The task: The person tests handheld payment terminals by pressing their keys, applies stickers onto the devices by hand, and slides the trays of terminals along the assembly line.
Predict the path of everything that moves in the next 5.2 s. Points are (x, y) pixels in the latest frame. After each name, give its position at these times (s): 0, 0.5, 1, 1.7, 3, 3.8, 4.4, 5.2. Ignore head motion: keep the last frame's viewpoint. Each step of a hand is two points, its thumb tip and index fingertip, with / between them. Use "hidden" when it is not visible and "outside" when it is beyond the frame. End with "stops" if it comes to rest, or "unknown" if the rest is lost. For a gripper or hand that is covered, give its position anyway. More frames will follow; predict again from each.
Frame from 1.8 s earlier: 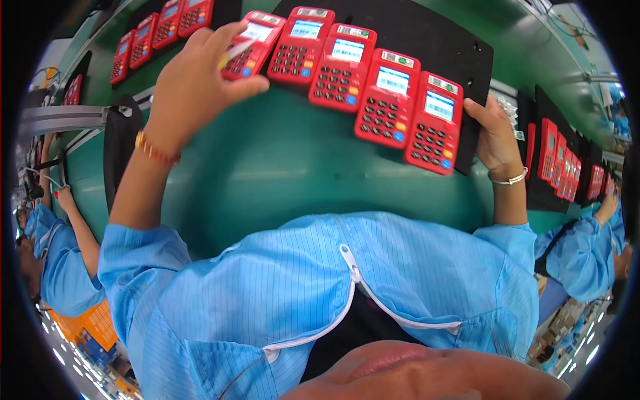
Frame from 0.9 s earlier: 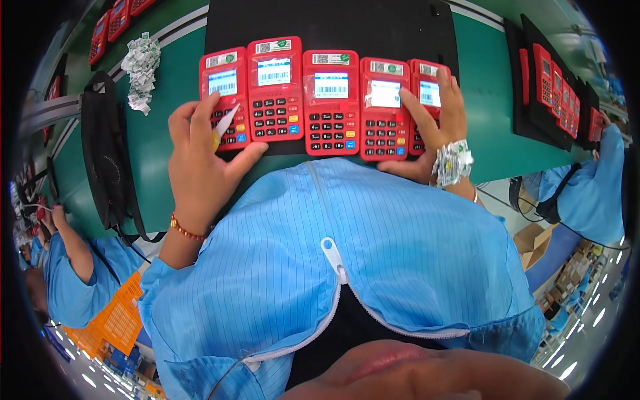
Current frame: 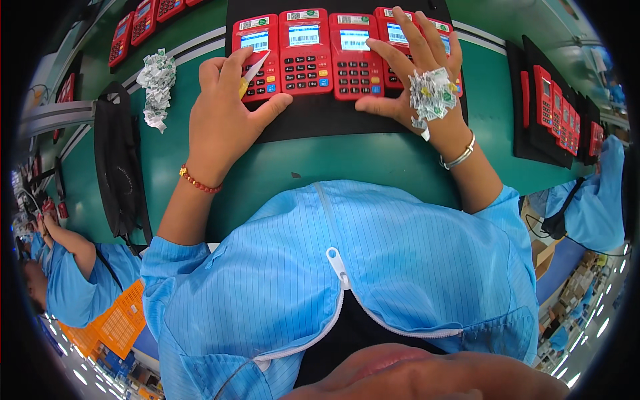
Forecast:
yellow-handled tweezers with white tip: (252, 73) (229, 80) (228, 175) (307, 146) hidden (269, 203) (308, 180) (318, 146)
red payment terminal: (256, 58) (256, 54) (232, 130) stops
red payment terminal: (355, 57) (331, 111) stops
red payment terminal: (398, 48) (382, 109) stops
red payment terminal: (442, 52) (439, 57) (422, 97) stops
left hand: (283, 100)/(247, 50) (252, 80)/(222, 64) (247, 189)/(227, 151) (262, 168)/(306, 127) (261, 165)/(299, 130) (247, 201)/(252, 197) (291, 181)/(294, 173) (311, 151)/(314, 137)
right hand: (362, 105)/(378, 39) (436, 53)/(441, 22) (396, 150)/(432, 69) (391, 156)/(411, 66) (404, 152)/(408, 111) (403, 149)/(407, 108) (400, 148)/(402, 108) (381, 174)/(385, 140)

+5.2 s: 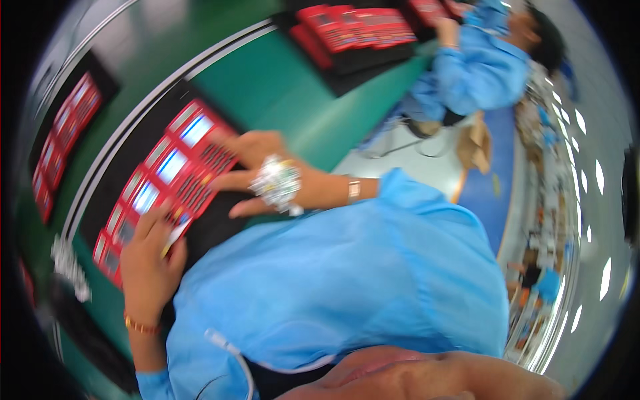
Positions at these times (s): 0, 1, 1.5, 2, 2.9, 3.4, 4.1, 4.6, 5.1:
yellow-handled tweezers with white tip: (174, 236) (200, 226) (120, 223) (144, 170) (212, 78) hidden hidden (166, 142) (147, 176)
left hand: (173, 243)/(166, 232) (189, 241)/(183, 230) (133, 219)/(130, 205) (168, 142)/(173, 123) (220, 95)/(217, 70) (143, 180)/(149, 166) (149, 172)/(157, 152) (164, 150)/(160, 136) (152, 184)/(149, 155)
right hand: (237, 215)/(215, 190) (221, 219)/(198, 208) (214, 221)/(191, 208) (202, 148)/(185, 97) (205, 156)/(183, 109) (212, 212)/(167, 167) (213, 211)/(173, 173) (213, 209)/(172, 173) (213, 194)/(175, 162)

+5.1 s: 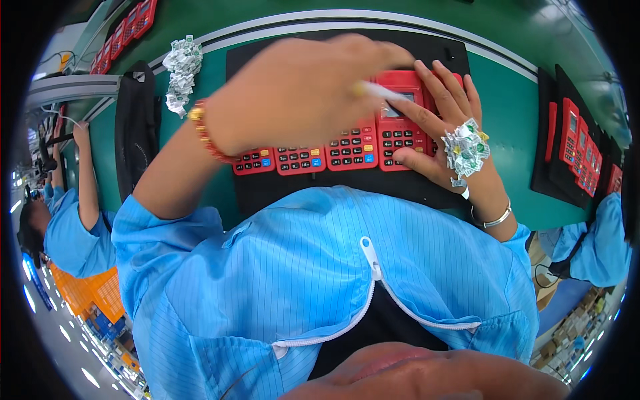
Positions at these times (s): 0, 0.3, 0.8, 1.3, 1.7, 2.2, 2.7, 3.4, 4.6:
yellow-handled tweezers with white tip: (376, 91) hidden hidden hidden (346, 78) (388, 133) (339, 104) (288, 80) hidden
left hand: (374, 102)/(397, 79) (295, 83)/(308, 74) (298, 78)/(312, 68) (319, 88)/(344, 74) (332, 79)/(350, 61) (372, 141)/(400, 117) (251, 95)/(267, 81) (284, 86)/(288, 68) (233, 100)/(249, 89)
right hand: (396, 156)/(395, 99) (356, 176)/(345, 99) (349, 175)/(335, 98) (348, 176)/(336, 100) (350, 174)/(339, 101) (355, 166)/(347, 101) (313, 183)/(289, 110) (322, 182)/(291, 109) (268, 181)/(236, 114)

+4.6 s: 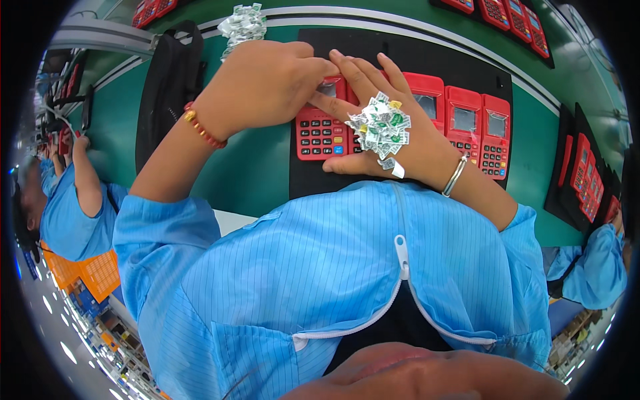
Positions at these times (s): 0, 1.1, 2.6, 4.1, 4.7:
yellow-handled tweezers with white tip: hidden hidden (262, 148) (487, 64) (463, 17)
black foam tray: (408, 115) (408, 115) (413, 123) (595, 179) (595, 179)
red payment terminal: (322, 115) (322, 115) (316, 112) (589, 173) (589, 173)
red payment terminal: (358, 100) (358, 100) (364, 118) (594, 186) (594, 186)
red payment terminal: (425, 108) (425, 108) (416, 121) (598, 193) (598, 193)
red payment terminal: (463, 127) (463, 127) (459, 131) (602, 200) (602, 200)
red payment terminal: (495, 136) (495, 136) (484, 133) (604, 205) (604, 205)
red payment terminal: hidden hidden (483, 3) (483, 3) (511, 31)
red payment terminal: hidden hidden (517, 21) (517, 21) (537, 48)
red payment terminal: hidden hidden (541, 37) (541, 37) (557, 61)
red payment terminal: hidden hidden (560, 54) (560, 54) (570, 68)
left hand: (309, 78)/(327, 70) (282, 72)/(294, 67) (282, 154)/(272, 115) (486, 71)/(499, 63) (433, 9)/(437, 4)
right hand: (327, 168)/(309, 93) (328, 165)/(313, 95) (482, 168)/(510, 134) (610, 206)/(613, 206) (557, 43)/(551, 55)

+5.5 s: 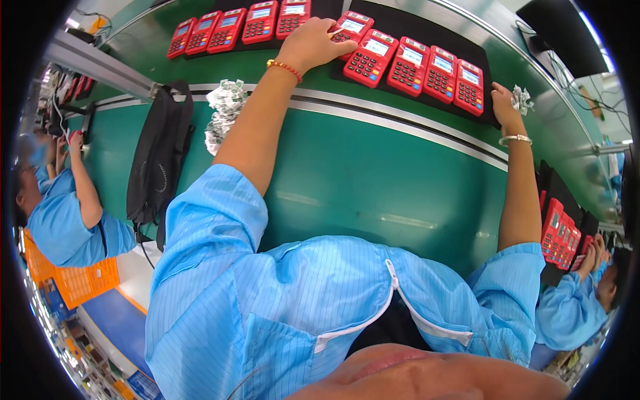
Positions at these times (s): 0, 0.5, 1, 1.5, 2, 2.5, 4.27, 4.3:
yellow-handled tweezers with white tip: (373, 146) (328, 192) (290, 205) (290, 199) (285, 191) (280, 183) hidden hidden
black foam tray: (415, 60) (414, 164) (378, 190) stops
red payment terminal: (349, 32) (340, 157) (287, 172) (293, 169) (295, 166) (290, 162) (307, 179) (307, 179)
red payment terminal: (371, 58) (367, 196) (348, 197) stops
red payment terminal: (409, 66) (407, 199) (377, 215) (377, 215) (386, 201) stops
red payment terminal: (441, 74) (441, 206) (411, 210) (418, 209) (418, 199) (423, 204) stops
red payment terminal: (469, 87) (467, 224) (441, 227) (451, 209) stops
left hand: (350, 47)/(326, 29) (339, 224)/(326, 152) (310, 229)/(284, 182) (308, 227)/(294, 173) (310, 218)/(294, 168) (303, 210)/(292, 160) (302, 207)/(351, 190) (302, 207)/(351, 190)
right hand: (491, 88)/(488, 82) (493, 215)/(498, 193) (425, 240)/(451, 203) (377, 252)/(413, 195) (377, 241)/(403, 186) (429, 233)/(472, 193) (422, 228)/(432, 201) (422, 228)/(432, 201)

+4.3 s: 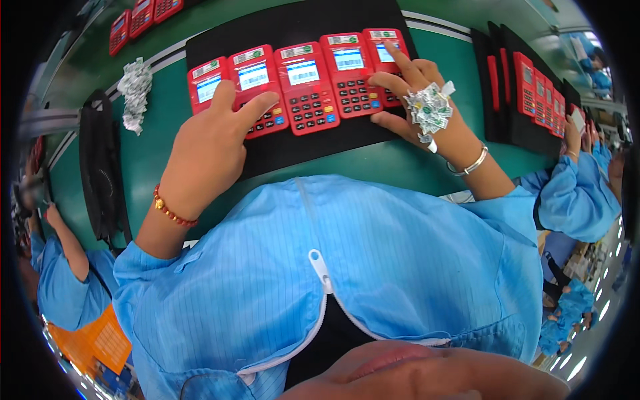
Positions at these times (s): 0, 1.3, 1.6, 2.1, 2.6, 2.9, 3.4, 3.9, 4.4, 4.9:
yellow-handled tweezers with white tip: hidden hidden hidden (250, 160) (299, 152) (239, 59) (226, 26) (195, 47) (201, 45) (201, 45)
left hand: (229, 137)/(270, 97) (233, 133)/(275, 93) (229, 136)/(270, 94) (224, 162)/(233, 152) (266, 151)/(275, 146) (227, 72)/(240, 55) (230, 31)/(231, 22) (204, 47)/(209, 38) (207, 45)/(209, 39) (210, 45)/(211, 37)
right hand: (377, 117)/(373, 81) (369, 144)/(375, 107) (329, 143)/(351, 125) (339, 130)/(356, 125) (337, 132)/(351, 124) (337, 133)/(349, 122) (338, 143)/(350, 126) (330, 153)/(324, 132) (395, 56)/(392, 42) (388, 55)/(385, 51)

